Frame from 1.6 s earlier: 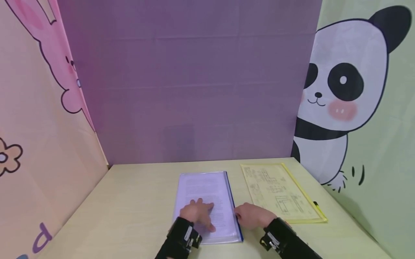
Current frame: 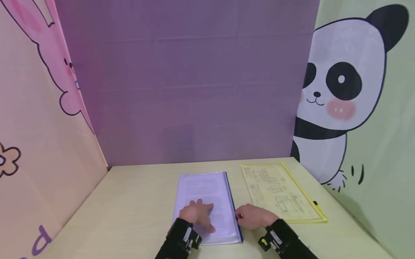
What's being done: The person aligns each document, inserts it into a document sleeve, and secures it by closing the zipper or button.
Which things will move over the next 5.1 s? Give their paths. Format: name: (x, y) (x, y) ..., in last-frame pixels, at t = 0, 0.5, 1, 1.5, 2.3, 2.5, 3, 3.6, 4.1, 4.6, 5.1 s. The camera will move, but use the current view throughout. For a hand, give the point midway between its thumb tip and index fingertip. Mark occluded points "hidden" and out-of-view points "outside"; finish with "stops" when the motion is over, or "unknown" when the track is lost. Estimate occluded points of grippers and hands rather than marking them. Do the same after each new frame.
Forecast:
purple zip document sleeve with papers: (206, 205) (205, 205) (206, 205) (206, 204) (202, 197) (199, 194) (193, 191) (189, 191) stops
left hand: (215, 218) (215, 217) (215, 217) (215, 217) (216, 212) (217, 213) (210, 208) (206, 207) stops
right hand: (241, 223) (240, 223) (241, 225) (241, 226) (233, 216) (230, 213) (222, 208) (219, 207) (221, 210) (221, 214) (222, 217)

